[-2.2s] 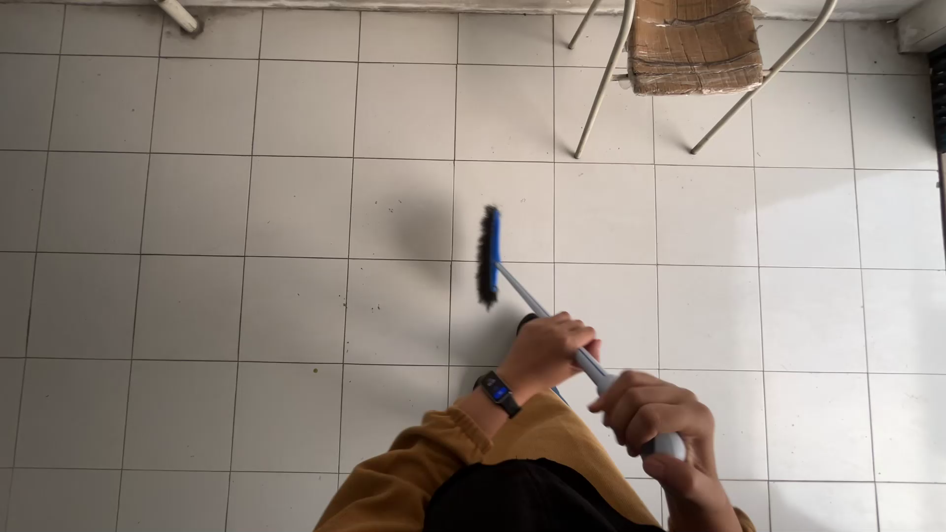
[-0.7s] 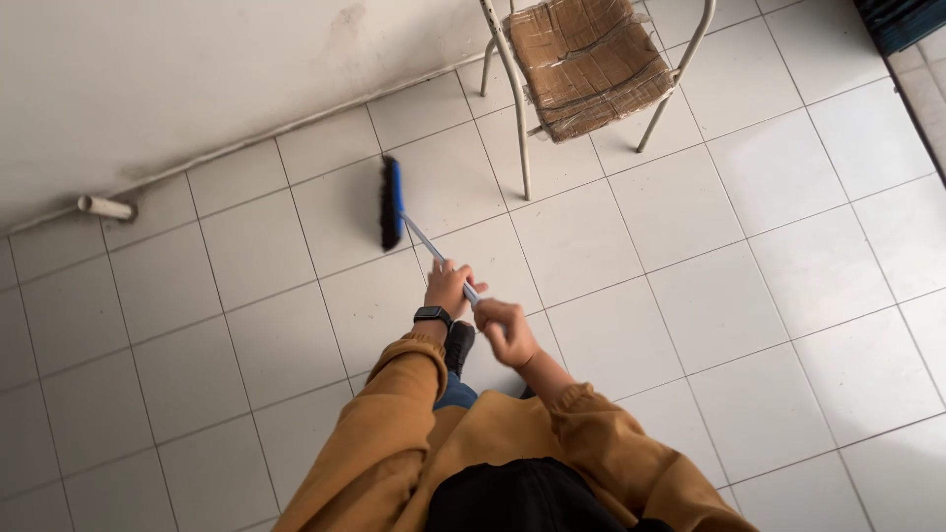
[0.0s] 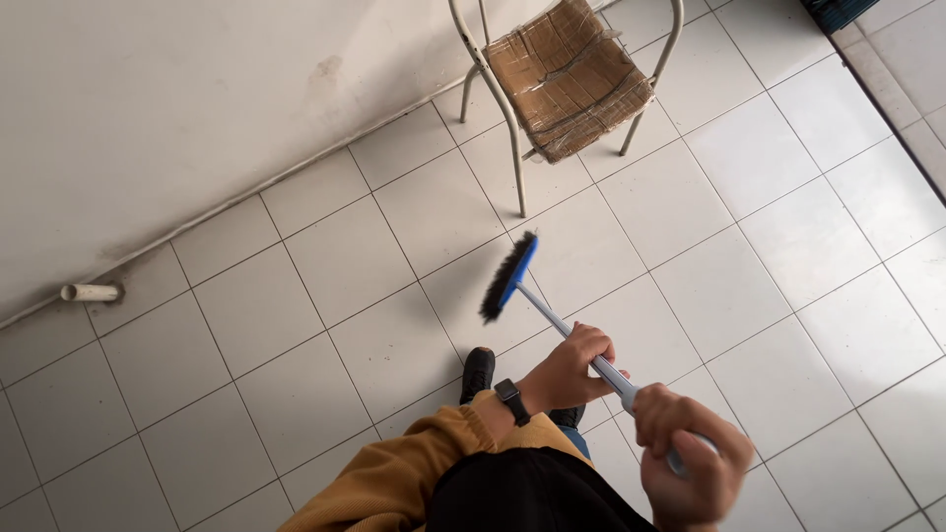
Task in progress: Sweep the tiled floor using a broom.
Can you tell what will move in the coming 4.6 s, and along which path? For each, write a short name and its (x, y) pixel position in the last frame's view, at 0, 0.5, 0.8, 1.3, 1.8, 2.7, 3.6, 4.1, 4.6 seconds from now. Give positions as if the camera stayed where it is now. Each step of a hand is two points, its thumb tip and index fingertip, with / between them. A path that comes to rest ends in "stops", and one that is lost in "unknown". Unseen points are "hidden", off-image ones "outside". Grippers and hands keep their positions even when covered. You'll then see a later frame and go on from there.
blue broom with black bristles: (550, 315) (428, 167) (462, 179) (556, 291) (496, 293) (633, 325) (662, 349) (655, 259) (765, 243)
left hand: (625, 381)/(604, 365) (474, 224)/(461, 227) (494, 237)/(474, 235) (587, 340)/(565, 338) (551, 318)/(528, 328) (632, 373)/(614, 367) (652, 403)/(629, 395) (696, 325)/(671, 326) (795, 305)/(767, 309)
right hand: (685, 440)/(670, 457) (473, 257)/(466, 264) (489, 254)/(482, 258) (588, 342)/(578, 360) (587, 350)/(574, 366) (611, 402)/(617, 410) (615, 433)/(618, 435) (773, 383)/(759, 392) (895, 356)/(873, 361)

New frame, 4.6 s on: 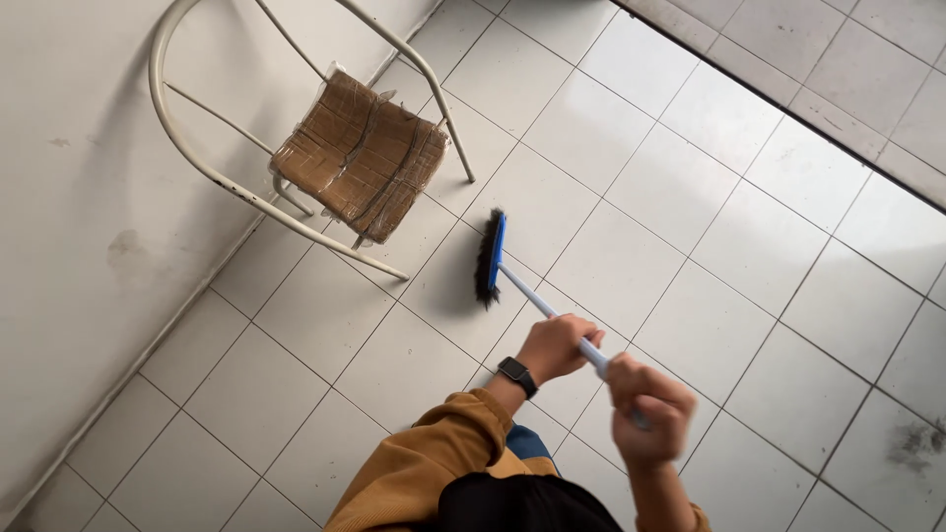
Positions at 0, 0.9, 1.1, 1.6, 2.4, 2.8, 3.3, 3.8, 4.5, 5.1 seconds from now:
blue broom with black bristles: (535, 299) (466, 249) (503, 249) (456, 222) (498, 237) (554, 264) (528, 274) (492, 319) (484, 267) (600, 272)
left hand: (601, 334)/(582, 345) (530, 283)/(521, 291) (575, 281)/(564, 291) (513, 261)/(513, 265) (549, 297)/(544, 303) (604, 330)/(591, 336) (586, 357)/(571, 362) (533, 376)/(518, 377) (528, 335)/(508, 339) (588, 327)/(572, 323)
right hand: (649, 405)/(641, 410) (575, 307)/(565, 319) (636, 310)/(628, 321) (577, 289)/(569, 296) (612, 321)/(599, 331) (642, 342)/(627, 363) (612, 439)/(592, 439) (514, 424)/(518, 433) (501, 411)/(503, 421) (532, 323)/(539, 331)

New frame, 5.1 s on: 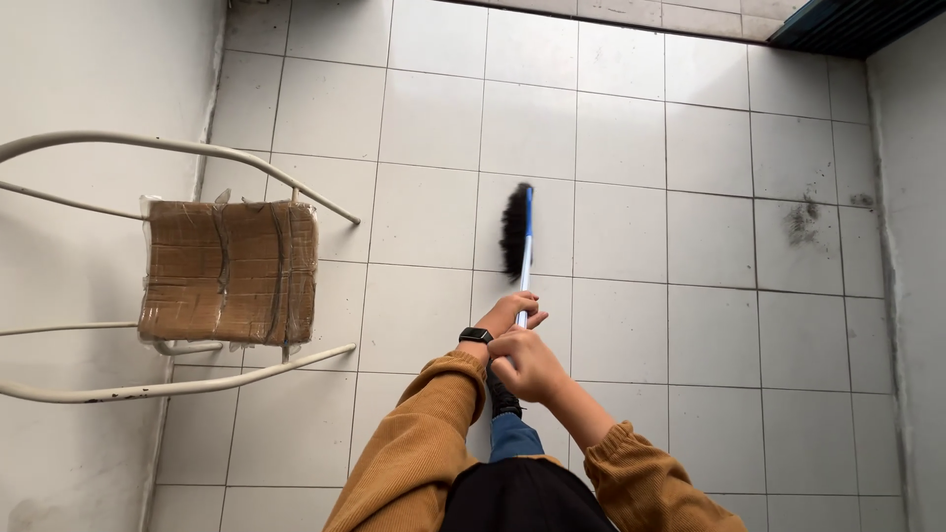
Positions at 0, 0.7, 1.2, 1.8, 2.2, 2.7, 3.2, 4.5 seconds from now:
blue broom with black bristles: (525, 273) (394, 375) (450, 385) (699, 413) (595, 472) (631, 414) (590, 388) (338, 115)
left hand: (542, 318)/(528, 322) (493, 410)/(476, 381) (514, 403)/(501, 388) (702, 450)/(706, 444) (632, 481)/(627, 475) (642, 442)/(638, 444) (637, 379)/(624, 393) (425, 150)/(419, 150)
right hand: (500, 363)/(509, 364) (561, 458)/(560, 461) (559, 439)/(565, 450) outside outside (674, 521)/(682, 517) (772, 486)/(751, 486) (460, 125)/(463, 157)

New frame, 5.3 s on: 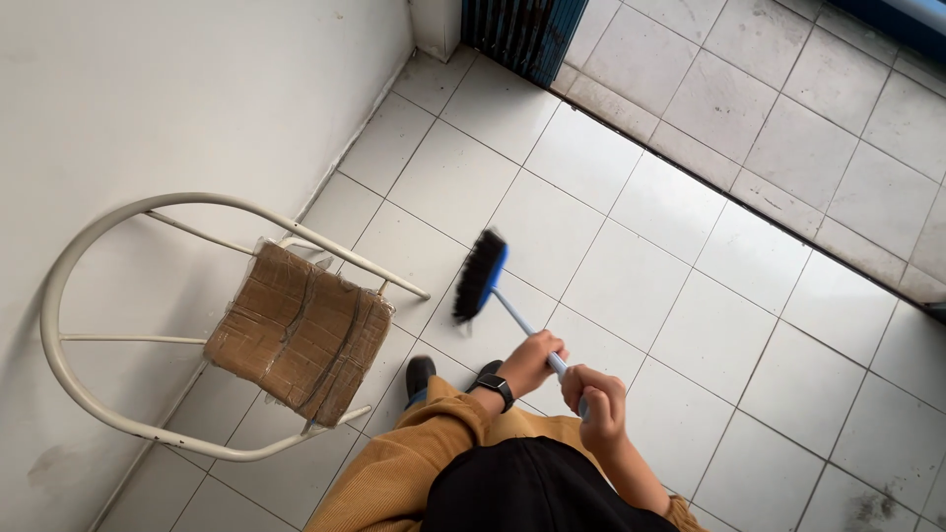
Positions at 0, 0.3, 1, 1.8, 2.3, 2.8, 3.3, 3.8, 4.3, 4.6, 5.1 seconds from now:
blue broom with black bristles: (516, 315) (573, 324) (321, 171) (376, 102) (465, 122) (428, 34) (510, 77) (578, 135) (392, 117) (469, 180) (589, 213)
left hand: (563, 355)/(559, 354) (610, 366)/(607, 367) (384, 211)/(380, 215) (428, 163)/(425, 163) (494, 168)/(492, 170) (474, 97)/(467, 104) (539, 139)/(531, 143) (593, 215)/(581, 217) (432, 165)/(424, 177) (512, 233)/(500, 239) (609, 282)/(588, 288)
right hand: (589, 390)/(579, 402) (625, 394)/(615, 409) (377, 215)/(386, 232) (419, 147)/(418, 175) (485, 143)/(478, 164) (469, 64)/(467, 96) (541, 113)/(530, 127) (563, 189)/(559, 223) (465, 137)/(445, 162) (548, 204)/(525, 234) (567, 257)/(574, 267)

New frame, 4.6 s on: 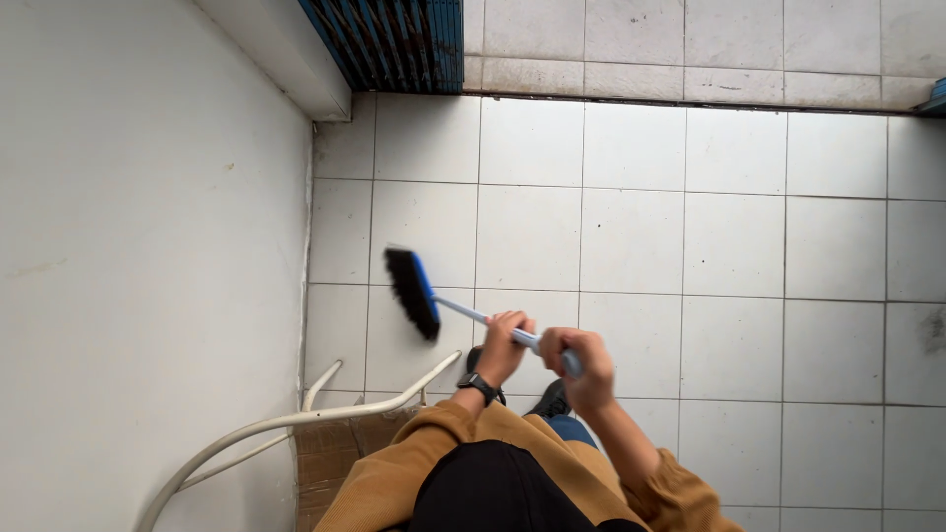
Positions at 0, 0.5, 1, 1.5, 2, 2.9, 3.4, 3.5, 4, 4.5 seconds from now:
blue broom with black bristles: (470, 312) (627, 336) (369, 322) (536, 269) (514, 222) (629, 138) (581, 126) (609, 124) (768, 154) (601, 236)
left hand: (532, 323)/(523, 334) (674, 377)/(653, 386) (444, 319)/(427, 339) (583, 304)/(566, 316) (577, 253)/(564, 271) (673, 183)/(662, 193) (618, 155)/(607, 165) (649, 161)/(635, 172) (780, 219)/(767, 225) (638, 272)/(620, 287)
right hand: (574, 331)/(566, 368) (663, 475)/(665, 456) (470, 362)/(473, 372) (565, 338)/(561, 356) (633, 329)/(604, 335) (787, 179)/(761, 206) (681, 147)/(673, 166) (719, 153)/(711, 174) (878, 218)/(855, 239) (741, 299)/(724, 321)

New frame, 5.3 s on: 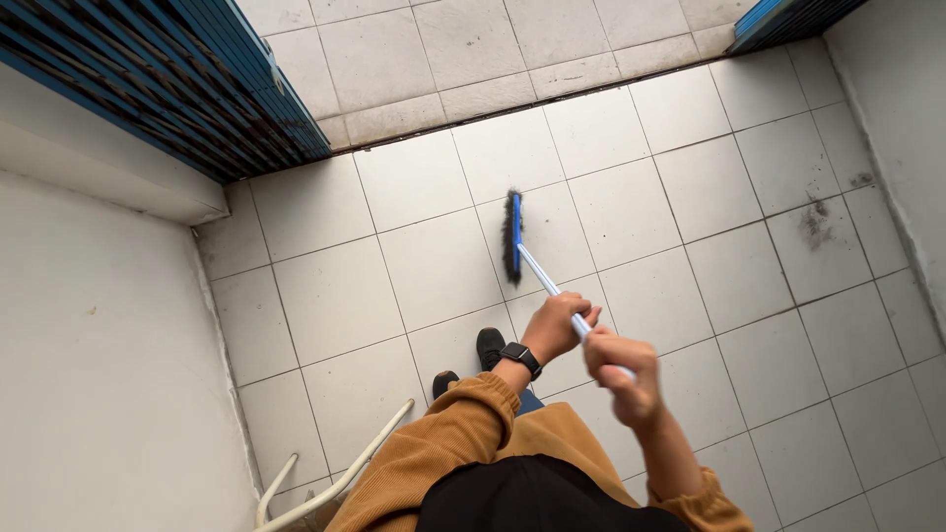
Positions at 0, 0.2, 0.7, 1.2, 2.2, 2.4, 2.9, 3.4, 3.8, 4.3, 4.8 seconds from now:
blue broom with black bristles: (544, 278) (483, 316) (438, 385) (627, 349) (653, 438) (690, 453) outside (744, 511) outside outside (911, 508)
left hand: (599, 312)/(583, 322) (575, 337)/(558, 354) (496, 382)/(485, 397) (666, 387)/(643, 395) (681, 457)/(661, 467) (715, 470)/(693, 476) outside (765, 520)/(741, 527) outside (758, 527)/outside (902, 522)/(874, 522)
right hand: (604, 367)/(609, 377) (654, 404)/(646, 419) (510, 419)/(523, 438) (687, 473)/(698, 479) outside outside outside outside outside outside outside

